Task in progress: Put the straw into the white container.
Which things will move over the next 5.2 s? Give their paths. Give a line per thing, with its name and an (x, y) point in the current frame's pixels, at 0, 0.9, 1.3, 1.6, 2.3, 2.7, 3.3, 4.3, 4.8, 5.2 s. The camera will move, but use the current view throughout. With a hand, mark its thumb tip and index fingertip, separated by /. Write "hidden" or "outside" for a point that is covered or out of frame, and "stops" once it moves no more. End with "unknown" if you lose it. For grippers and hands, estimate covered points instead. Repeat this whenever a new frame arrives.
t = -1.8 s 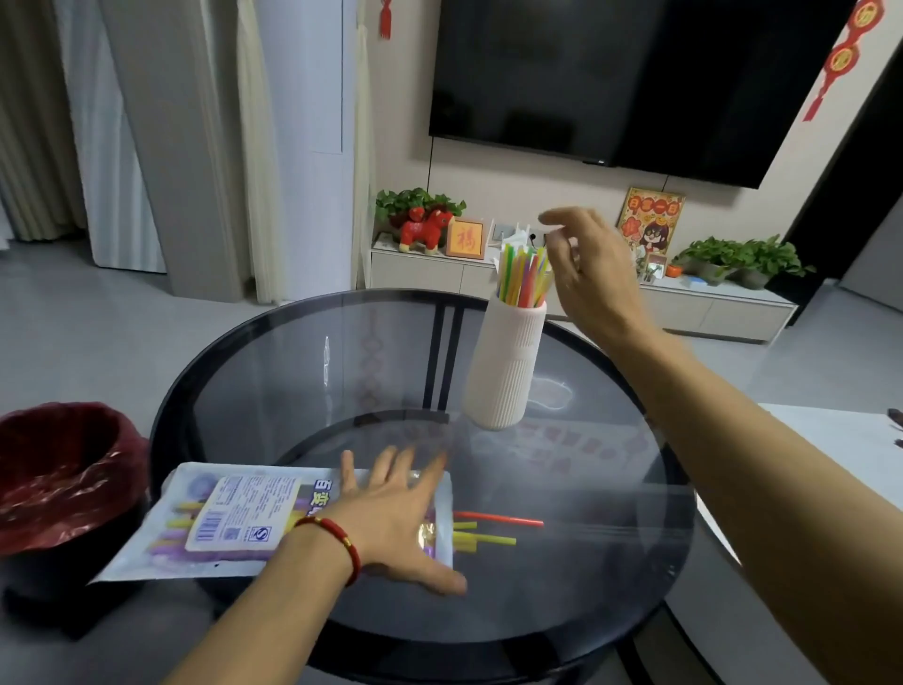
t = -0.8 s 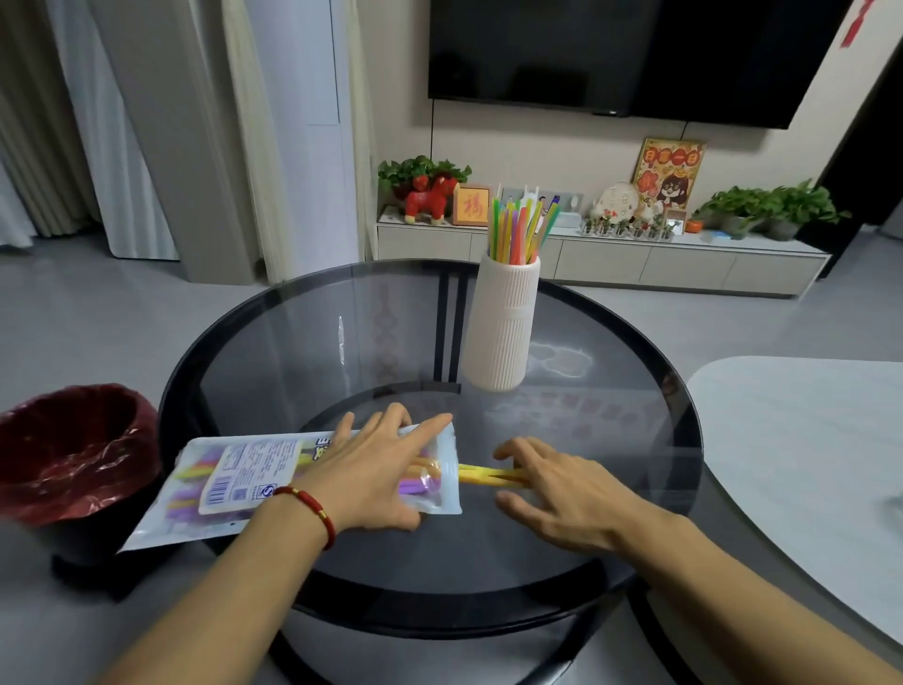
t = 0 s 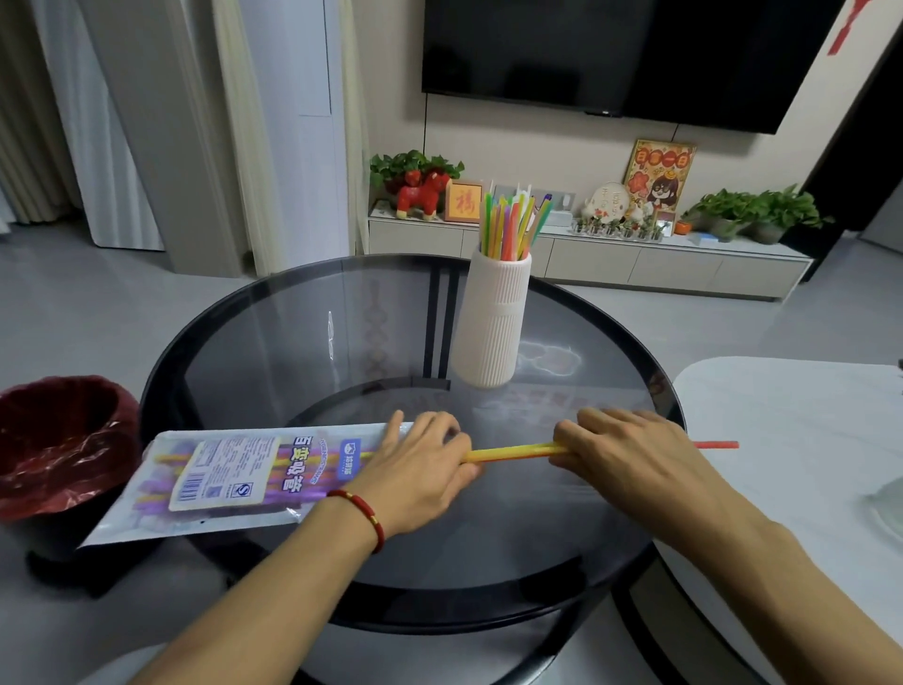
plastic straw packaging bag: (268, 477) (287, 489) (291, 489) (298, 484) (298, 484) (299, 486) (300, 477) (295, 479) (319, 446) (315, 396)
bunch of yellow and red straws: (550, 451) (549, 383) (571, 356) (556, 343) (565, 363) (590, 368) (608, 157) (512, 232) hidden hidden
left hand: (480, 466)/(468, 454) (468, 474)/(466, 444) (480, 481)/(470, 437) (525, 435)/(535, 433) (467, 444)/(490, 418) (460, 446)/(470, 434) (445, 401)/(456, 382) (456, 495)/(462, 410) (423, 491)/(455, 407) (381, 458)/(460, 382)
right hand: (544, 456)/(558, 436) (514, 390)/(529, 404) (535, 364)/(527, 402) (502, 368)/(502, 415) (527, 345)/(530, 400) (555, 365)/(535, 412) (542, 185)/(525, 220) (526, 166)/(519, 162) (497, 420)/(477, 438) (468, 438)/(439, 456)

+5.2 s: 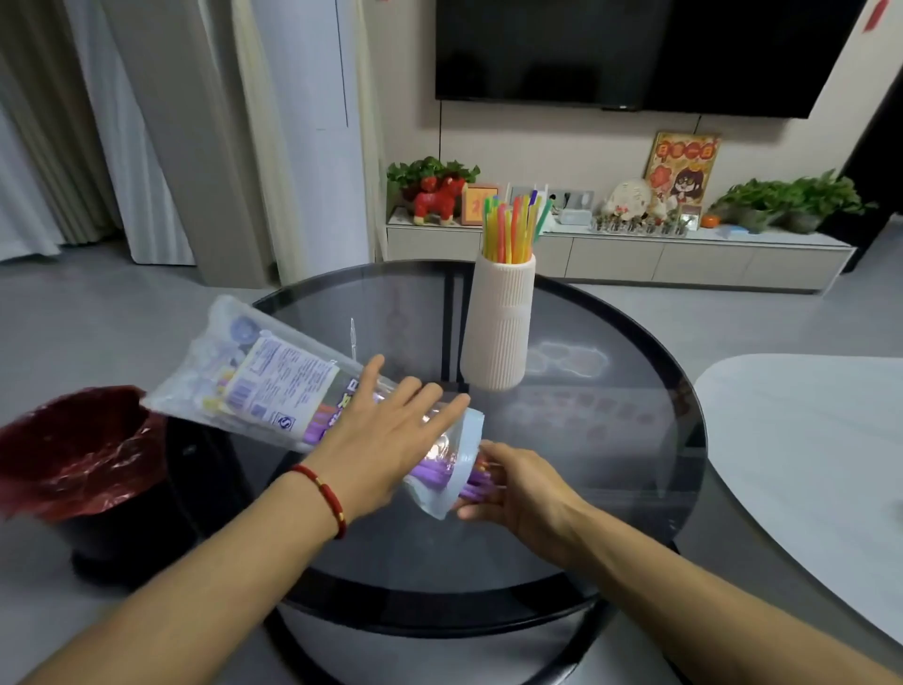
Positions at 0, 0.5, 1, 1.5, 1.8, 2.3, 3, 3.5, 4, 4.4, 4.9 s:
plastic straw packaging bag: (322, 403) (312, 453) (312, 459) (280, 457) (281, 457) (280, 455) (279, 460) (276, 454) (279, 455) (289, 461) (322, 380)
bunch of red, yellow and purple straws: (430, 463) (439, 437) (537, 413) (581, 381) (563, 372) (539, 382) (613, 144) (525, 174) (504, 241) (507, 235) hidden
bunch of purple and yellow straws: hidden hidden hidden hidden hidden hidden hidden hidden hidden (367, 481) (392, 425)
left hand: (388, 463)/(464, 387) (384, 497)/(431, 388) (483, 457)/(471, 441) (479, 444)/(470, 414) (455, 451)/(449, 426) (456, 457)/(450, 429) (464, 456)/(454, 430) (460, 453)/(453, 427) (458, 457)/(448, 423) (387, 540)/(407, 414) (394, 434)/(476, 369)
right hand: (474, 443)/(446, 461) (536, 425)/(526, 423) (637, 357)/(612, 359) (535, 382)/(531, 404) (530, 377)/(531, 402) (511, 395)/(517, 418) (551, 180)/(544, 190) (490, 175)/(524, 167) (492, 208)/(494, 181) (499, 324)/(487, 316) (476, 419)/(446, 441)

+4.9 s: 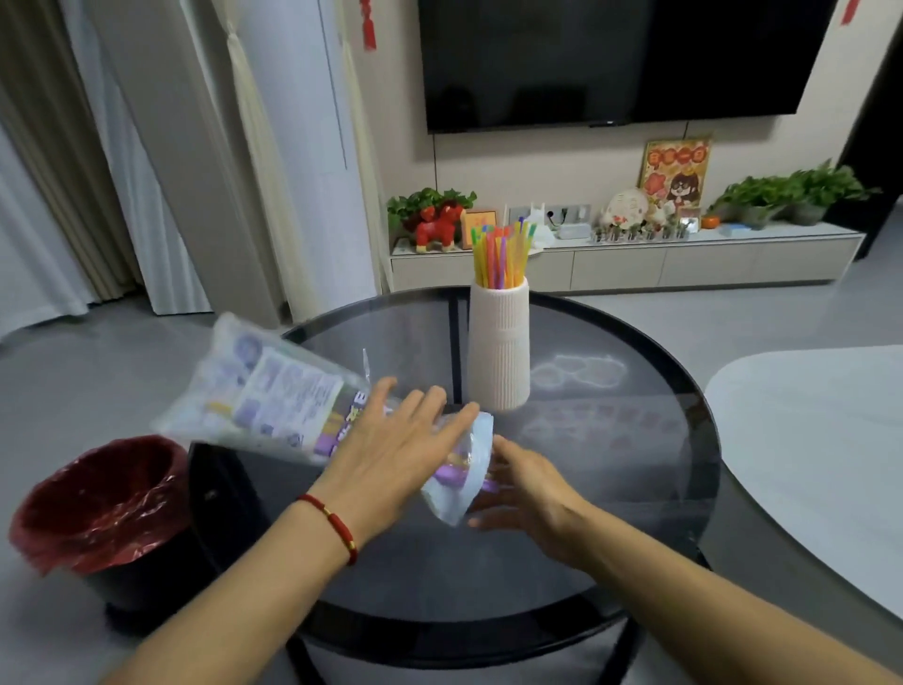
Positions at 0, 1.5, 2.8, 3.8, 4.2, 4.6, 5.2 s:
plastic straw packaging bag: (332, 417) (311, 487) (331, 501) (325, 515) (324, 520) stops
bunch of purple and yellow straws: (402, 455) (548, 407) (583, 427) (580, 328) (571, 374) (615, 378) (627, 189)
left hand: (404, 464)/(478, 394) (483, 464)/(470, 469) (470, 499)/(449, 397) (564, 496)/(531, 464) (503, 494)/(485, 440) (480, 469)/(471, 436) (480, 461)/(471, 429)
right hand: (484, 443)/(456, 466) (597, 396)/(572, 403) (546, 388)/(543, 412) (536, 330)/(525, 352) (528, 371)/(534, 424) (561, 389)/(553, 422) (558, 204)/(540, 236)

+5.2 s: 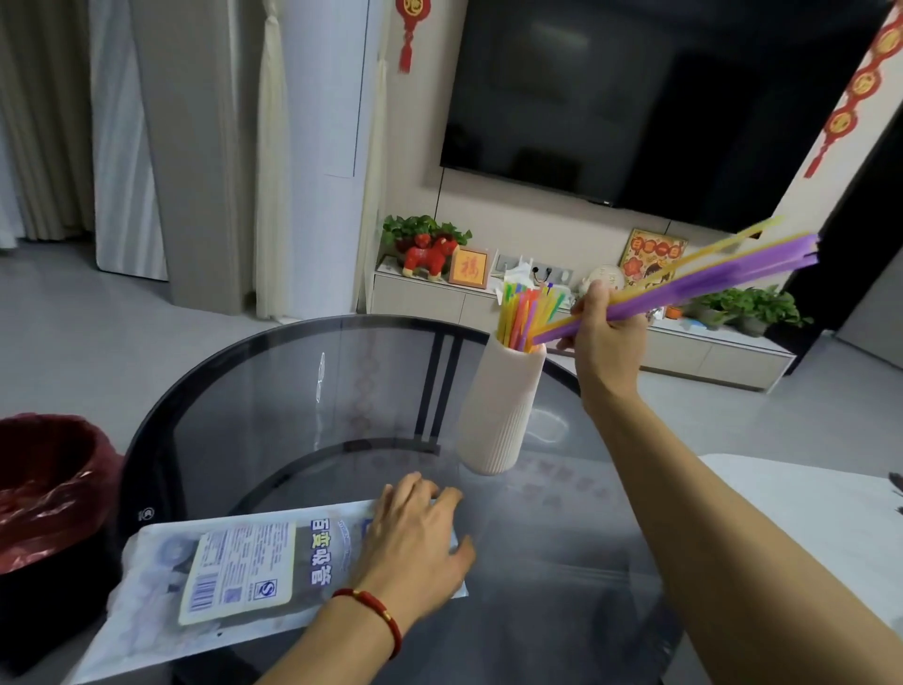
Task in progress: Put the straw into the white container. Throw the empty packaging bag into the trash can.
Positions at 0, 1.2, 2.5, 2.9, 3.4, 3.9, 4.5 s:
plastic straw packaging bag: (286, 572) (284, 569) (283, 568) (283, 573) (287, 576) (78, 468) outside
bunch of purple and yellow straws: (674, 290) (573, 267) (532, 332) (535, 330) (535, 330) hidden hidden
left hand: (468, 530)/(460, 489) (467, 522)/(467, 486) (465, 524)/(465, 481) (466, 596)/(450, 485) (404, 604)/(428, 489) (38, 533)/(51, 451) outside
right hand: (600, 284)/(576, 310) (535, 282)/(540, 322) (524, 280)/(526, 279) (520, 289)/(522, 259) (444, 499)/(444, 489) (210, 475)/(234, 461) (4, 489)/(31, 445)

